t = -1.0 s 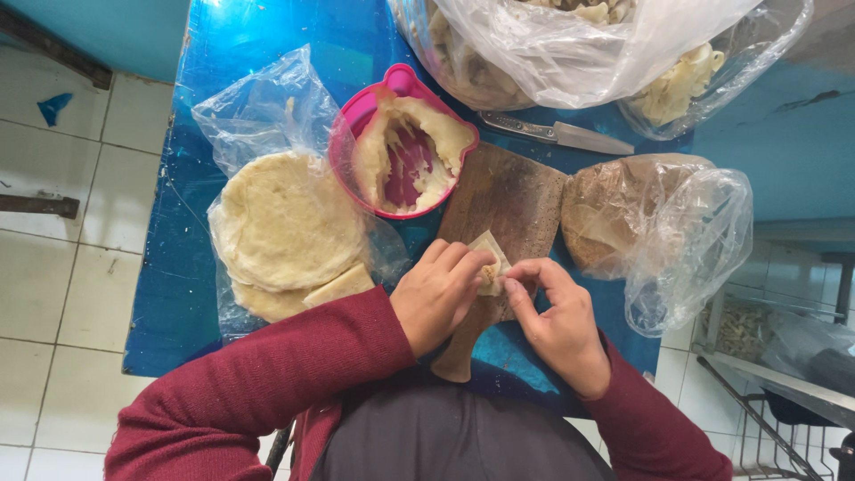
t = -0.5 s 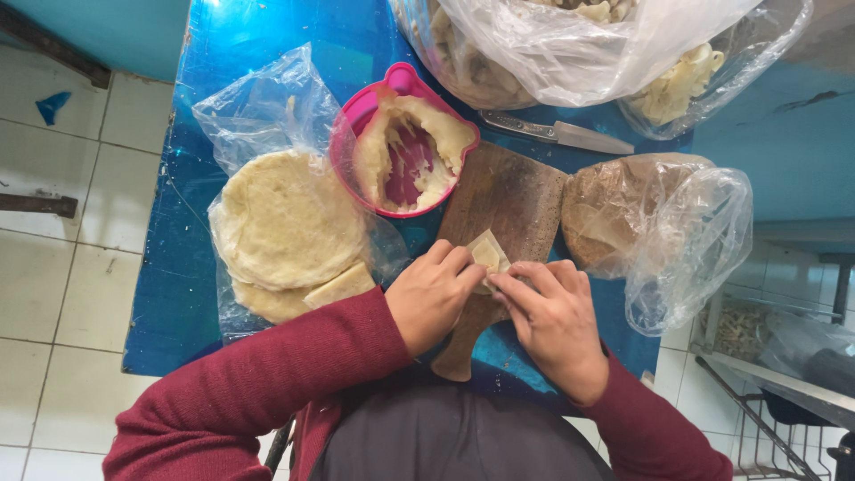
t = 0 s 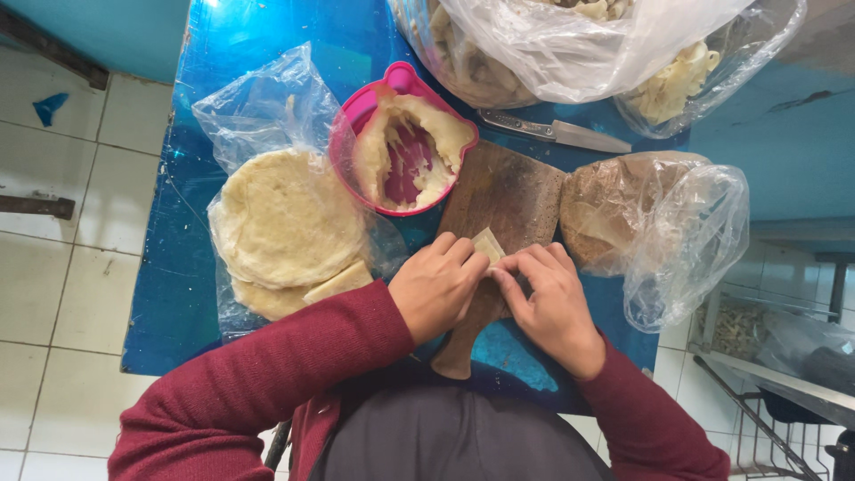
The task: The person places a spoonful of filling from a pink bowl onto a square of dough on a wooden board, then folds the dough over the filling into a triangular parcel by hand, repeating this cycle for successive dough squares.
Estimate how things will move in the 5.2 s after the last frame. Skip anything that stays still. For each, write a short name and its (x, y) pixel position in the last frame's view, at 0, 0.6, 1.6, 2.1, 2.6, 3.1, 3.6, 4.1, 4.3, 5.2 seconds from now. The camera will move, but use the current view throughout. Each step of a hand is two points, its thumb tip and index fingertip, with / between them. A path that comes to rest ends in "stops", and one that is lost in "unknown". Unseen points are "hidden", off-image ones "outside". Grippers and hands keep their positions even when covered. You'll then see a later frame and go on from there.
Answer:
pale dough wrapper: (488, 253) (486, 249) (486, 246) (485, 245) (487, 241) (482, 231) (508, 274) hidden hidden hidden
left hand: (470, 284)/(472, 272) (464, 277)/(472, 265) (464, 266)/(473, 256) (464, 266)/(472, 253) (463, 258)/(472, 235) (468, 248)/(479, 209) (500, 289)/(513, 272) outside (534, 159)/(570, 118) (462, 250)/(463, 232)
right hand: (498, 276)/(502, 270) (500, 274)/(496, 259) (498, 265)/(494, 257) (500, 258)/(497, 250) (507, 254)/(497, 239) (504, 246)/(491, 218) (530, 281)/(531, 253) (648, 255)/(656, 242) (641, 248)/(650, 232) (705, 256)/(701, 247)

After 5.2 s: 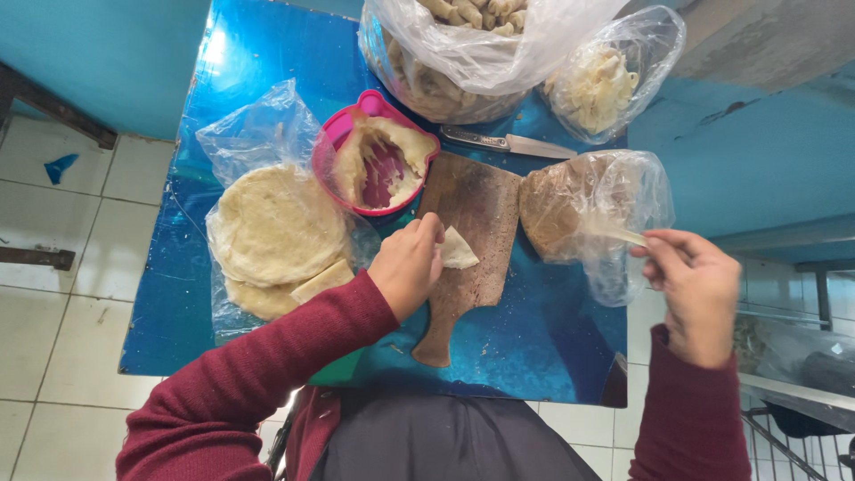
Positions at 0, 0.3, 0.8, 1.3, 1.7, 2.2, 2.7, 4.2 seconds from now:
cream plastic spoon: (623, 235) (676, 253) (478, 253) (487, 254) (674, 246) hidden hidden hidden
left hand: (437, 254)/(436, 236) (433, 264)/(428, 241) (427, 263)/(425, 234) (426, 258)/(426, 232) (433, 258)/(432, 234) (437, 255)/(444, 237) (436, 265)/(443, 239) (436, 267)/(434, 259)
right hand: (653, 242)/(650, 236) (727, 278)/(721, 271) (518, 272)/(514, 261) (534, 278)/(531, 263) (708, 272)/(708, 261) (479, 266)/(483, 256) (466, 264)/(469, 253) (453, 262)/(447, 242)

